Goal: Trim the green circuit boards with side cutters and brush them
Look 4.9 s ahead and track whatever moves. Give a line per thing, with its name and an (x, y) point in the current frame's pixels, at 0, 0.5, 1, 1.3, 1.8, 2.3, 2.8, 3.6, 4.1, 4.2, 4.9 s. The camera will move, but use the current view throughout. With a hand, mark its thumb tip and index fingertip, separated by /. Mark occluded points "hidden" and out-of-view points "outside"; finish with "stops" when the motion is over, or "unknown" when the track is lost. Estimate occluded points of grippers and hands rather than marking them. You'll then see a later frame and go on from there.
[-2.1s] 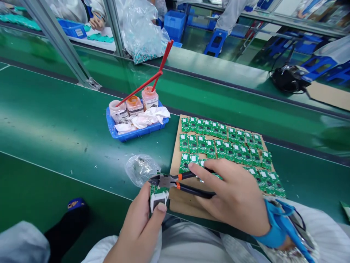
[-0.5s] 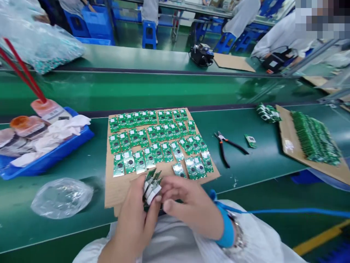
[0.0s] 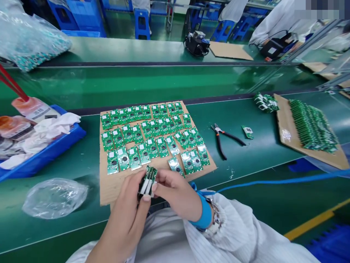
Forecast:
green circuit board: (144, 183) (129, 180) (133, 181) (132, 182) (140, 183) (142, 182) (140, 184) (147, 180) (149, 183) (148, 183) (149, 175)
green circuit board: (150, 183) (171, 187) (161, 173) (166, 171) (168, 167) stops
green circuit board: hidden hidden hidden hidden (146, 182) (147, 180) (154, 178) (157, 172) (159, 170) stops
left hand: (147, 189)/(148, 170) (132, 184)/(130, 171) (135, 184)/(134, 174) (133, 185)/(134, 175) (140, 187)/(138, 173) (142, 190)/(142, 174) (141, 190)/(138, 177) (148, 182)/(147, 172) (153, 189)/(146, 180) (151, 190)/(146, 184) (149, 181)/(142, 179)
right hand: (144, 188)/(146, 186) (176, 184)/(162, 174) (167, 175)/(160, 168) (170, 172)/(166, 163) (143, 191)/(146, 184) (140, 182)/(146, 188) (157, 178)/(156, 177) (166, 182)/(162, 174) (151, 186)/(156, 186) (150, 184)/(154, 188) (172, 182)/(168, 176)

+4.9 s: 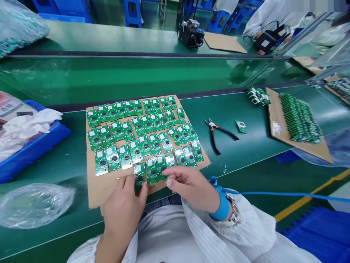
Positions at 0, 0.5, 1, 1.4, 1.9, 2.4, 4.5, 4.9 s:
long red-handled brush: hidden hidden outside outside hidden hidden (302, 173) (310, 163)
left hand: (140, 180)/(134, 178) (74, 216)/(79, 213) outside outside outside outside unknown
right hand: (164, 181)/(160, 175) (100, 176)/(99, 172) outside outside unknown

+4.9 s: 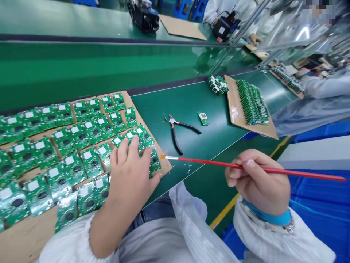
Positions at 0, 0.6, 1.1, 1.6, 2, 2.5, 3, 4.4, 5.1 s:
long red-handled brush: (253, 168) (239, 158) (231, 171) (232, 173) (234, 174) (228, 178) (221, 181) (224, 186) (214, 194)
left hand: (154, 167)/(148, 150) (155, 167)/(146, 151) (161, 168)/(147, 153) (161, 167)/(147, 154) (163, 166)/(147, 153) (145, 179)/(132, 161) (147, 178)/(135, 158) (150, 177)/(135, 158) (135, 184)/(124, 166)
right hand: (244, 160)/(240, 166) (235, 153)/(232, 157) (220, 165)/(221, 171) (220, 168)/(219, 173) (222, 168)/(222, 175) (220, 172)/(221, 177) (206, 175)/(206, 182) (217, 179)/(217, 186) (196, 186)/(194, 195)

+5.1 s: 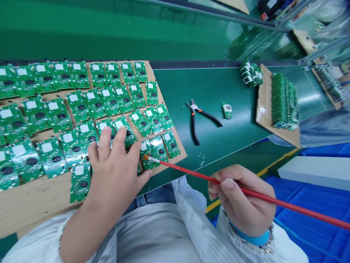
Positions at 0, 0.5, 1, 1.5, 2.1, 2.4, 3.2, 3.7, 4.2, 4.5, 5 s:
long red-handled brush: (248, 191) (246, 194) (250, 195) (231, 217) (222, 225) (225, 223) (222, 226) (196, 229) (193, 234) (203, 237) (199, 242)
left hand: (147, 164)/(138, 144) (145, 164)/(138, 145) (141, 168)/(134, 147) (126, 176)/(122, 157) (128, 174)/(125, 158) (129, 173)/(124, 158) (116, 178)/(109, 159) (118, 176)/(113, 160) (119, 176)/(113, 159) (119, 175)/(113, 159) (121, 175)/(115, 157)
right hand: (223, 179)/(219, 187) (221, 180)/(218, 191) (243, 187)/(242, 195) (211, 209)/(211, 212) (201, 212)/(201, 220) (201, 211)/(201, 219) (206, 216)/(206, 225) (181, 217)/(178, 232) (184, 225)/(177, 243) (201, 235)/(195, 249) (196, 235)/(192, 252)

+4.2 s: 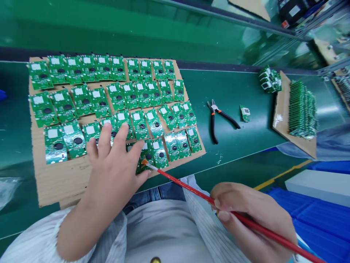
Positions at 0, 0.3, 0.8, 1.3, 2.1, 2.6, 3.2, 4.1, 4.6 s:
long red-handled brush: (234, 213) (240, 217) (239, 220) (230, 221) (207, 214) (210, 219) (213, 223) (187, 220) (174, 226)
left hand: (144, 163)/(140, 147) (144, 162)/(140, 147) (145, 163)/(142, 146) (127, 170)/(126, 147) (131, 168)/(129, 148) (134, 168)/(128, 148) (131, 169)/(126, 148) (116, 175)/(116, 157) (119, 173)/(115, 160)
right hand: (221, 206)/(220, 218) (235, 218)/(236, 225) (233, 216)/(234, 227) (226, 219)/(225, 230) (207, 212)/(197, 225) (216, 217)/(204, 230) (219, 224)/(213, 237) (198, 224)/(184, 235) (182, 228)/(171, 246)

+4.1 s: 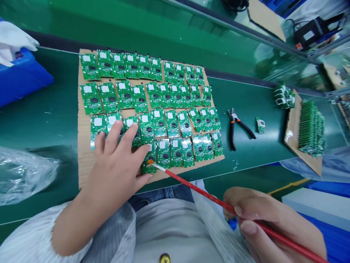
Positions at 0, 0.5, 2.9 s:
long red-handled brush: (238, 213) (223, 217) (261, 140)
left hand: (142, 168)/(145, 150) (146, 166)/(144, 153) outside
right hand: (245, 218)/(245, 224) (230, 220)/(228, 233) (325, 121)/(278, 148)

